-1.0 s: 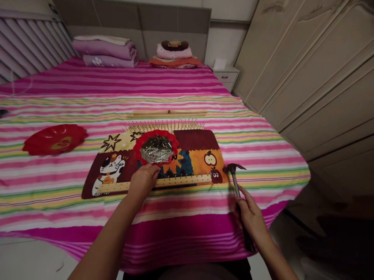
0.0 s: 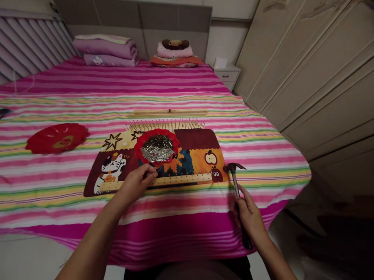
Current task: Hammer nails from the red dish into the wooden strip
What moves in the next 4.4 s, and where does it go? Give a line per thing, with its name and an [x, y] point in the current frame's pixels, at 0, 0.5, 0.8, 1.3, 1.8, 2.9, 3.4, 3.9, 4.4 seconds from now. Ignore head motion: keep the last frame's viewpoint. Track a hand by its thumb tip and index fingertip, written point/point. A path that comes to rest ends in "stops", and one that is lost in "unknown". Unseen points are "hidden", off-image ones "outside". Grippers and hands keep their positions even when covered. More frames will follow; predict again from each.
claw hammer with black grip: [238, 199] [238, 199] [237, 199] [238, 198] [191, 203] [236, 198] stops
small steel nail: hidden hidden hidden hidden hidden hidden [153, 155] [151, 169] [153, 176]
left hand: [157, 174]/[155, 176] [161, 176]/[159, 176] [164, 176]/[162, 176] [163, 179]/[163, 178] [162, 179]/[164, 180] [153, 157]/[154, 159] [153, 156]/[152, 158] [150, 171]/[150, 167] [155, 176]/[154, 174]
right hand: [236, 195]/[236, 185] [236, 195]/[236, 185] [236, 195]/[236, 185] [236, 196]/[236, 184] [192, 206]/[184, 189] [235, 193]/[234, 184] [233, 193]/[234, 184] unknown

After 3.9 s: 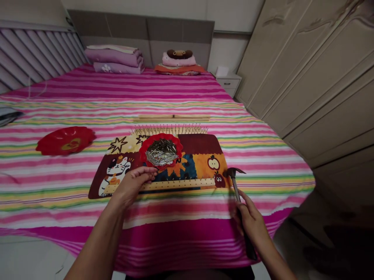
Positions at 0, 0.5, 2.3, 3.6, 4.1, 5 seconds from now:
small steel nail: [157, 172] [158, 179] [160, 178] hidden hidden hidden
small steel nail: hidden hidden hidden [151, 157] [148, 186] [154, 177]
left hand: [156, 174]/[156, 171] [160, 179]/[159, 178] [157, 181]/[160, 178] [151, 160]/[149, 164] [146, 186]/[140, 190] [151, 178]/[148, 179]

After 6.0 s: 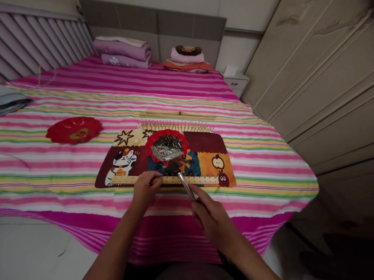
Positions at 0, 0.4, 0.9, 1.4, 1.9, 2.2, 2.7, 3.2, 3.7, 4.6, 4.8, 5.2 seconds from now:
claw hammer with black grip: [193, 199] [185, 198] [242, 195] [243, 200] [242, 201] [242, 201] [241, 200] [242, 201] [208, 202] [203, 233] [201, 237] [201, 231]
wooden strip with rows of holes: [165, 180] [165, 180] [165, 180] [165, 180] [165, 180] [165, 180] [165, 180] [165, 180] [165, 180] [161, 179] [160, 179] [191, 177]
small steel nail: hidden hidden hidden hidden [158, 156] [154, 162] [151, 173] [154, 175] [155, 176] hidden hidden hidden
left hand: [160, 178]/[161, 177] [160, 178]/[161, 178] [153, 169]/[154, 166] [156, 155]/[158, 157] [160, 158]/[157, 153] [154, 165]/[153, 160] [153, 172]/[148, 172] [155, 174]/[153, 175] [154, 177]/[154, 177] [148, 183]/[148, 176] [150, 182]/[150, 176] [178, 181]/[180, 175]
right hand: [194, 203]/[186, 186] [183, 199]/[174, 182] [241, 193]/[243, 182] [244, 197]/[242, 189] [243, 198]/[241, 189] [242, 197]/[241, 189] [241, 199]/[241, 189] [241, 199]/[240, 190] [208, 201]/[201, 185] [204, 240]/[192, 216] [203, 244]/[191, 219] [203, 240]/[198, 214]

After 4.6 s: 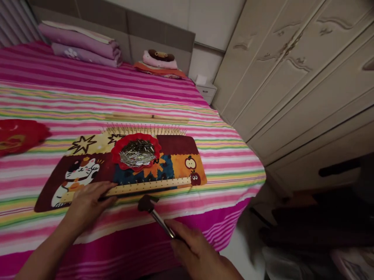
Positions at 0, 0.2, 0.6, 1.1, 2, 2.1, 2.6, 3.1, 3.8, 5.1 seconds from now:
claw hammer with black grip: [173, 236] [170, 241] [172, 234] [180, 233] [192, 232] [191, 232] [192, 231] [192, 231] hidden [191, 232]
wooden strip with rows of holes: [130, 188] [128, 189] [164, 181] [167, 181] stops
small steel nail: hidden hidden hidden hidden [127, 159] [127, 159] [147, 177] [151, 177] [156, 177] hidden
left hand: [113, 195]/[114, 187] [116, 194]/[117, 187] [150, 188]/[152, 181] [127, 166]/[129, 164] [127, 160]/[126, 164] [126, 161]/[125, 165] [146, 180]/[141, 181] [151, 177]/[148, 178] [154, 179]/[154, 179] [130, 162]/[131, 165]
right hand: [174, 243]/[162, 222] [172, 248]/[161, 225] [173, 243]/[169, 219] unknown

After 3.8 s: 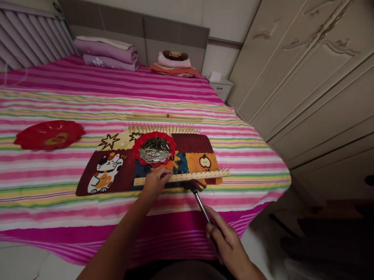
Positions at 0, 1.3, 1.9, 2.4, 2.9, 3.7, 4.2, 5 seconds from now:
claw hammer with black grip: hidden [207, 229] [207, 230] [207, 230] [207, 231] [207, 229] [190, 198] [203, 220]
small steel nail: hidden hidden [156, 169] [159, 176] [160, 174] [166, 173] [167, 174] hidden
left hand: [171, 175]/[171, 175] [149, 158]/[149, 161] [154, 169]/[155, 171] [157, 176]/[157, 178] [156, 174]/[156, 177] [165, 174]/[166, 175] [165, 176]/[167, 177] [153, 159]/[153, 160]

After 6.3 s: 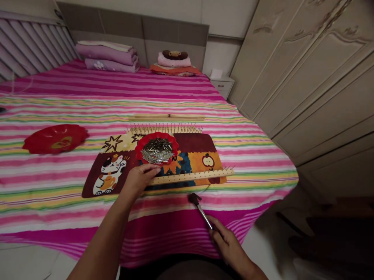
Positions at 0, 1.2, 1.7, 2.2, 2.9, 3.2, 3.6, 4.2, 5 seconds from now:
claw hammer with black grip: hidden [211, 230] [192, 199] [205, 222] [211, 226] stops
small steel nail: [160, 167] [163, 175] [164, 175] [162, 175] hidden hidden hidden hidden hidden
small steel nail: hidden hidden hidden hidden hidden hidden [151, 156] [147, 154] [154, 176]
left hand: [162, 170]/[160, 168] [163, 175]/[163, 176] [163, 177]/[164, 179] [159, 175]/[162, 173] [153, 157]/[153, 159] [154, 159]/[155, 161] [152, 157]/[153, 158] [151, 155]/[148, 154] [156, 177]/[154, 176]

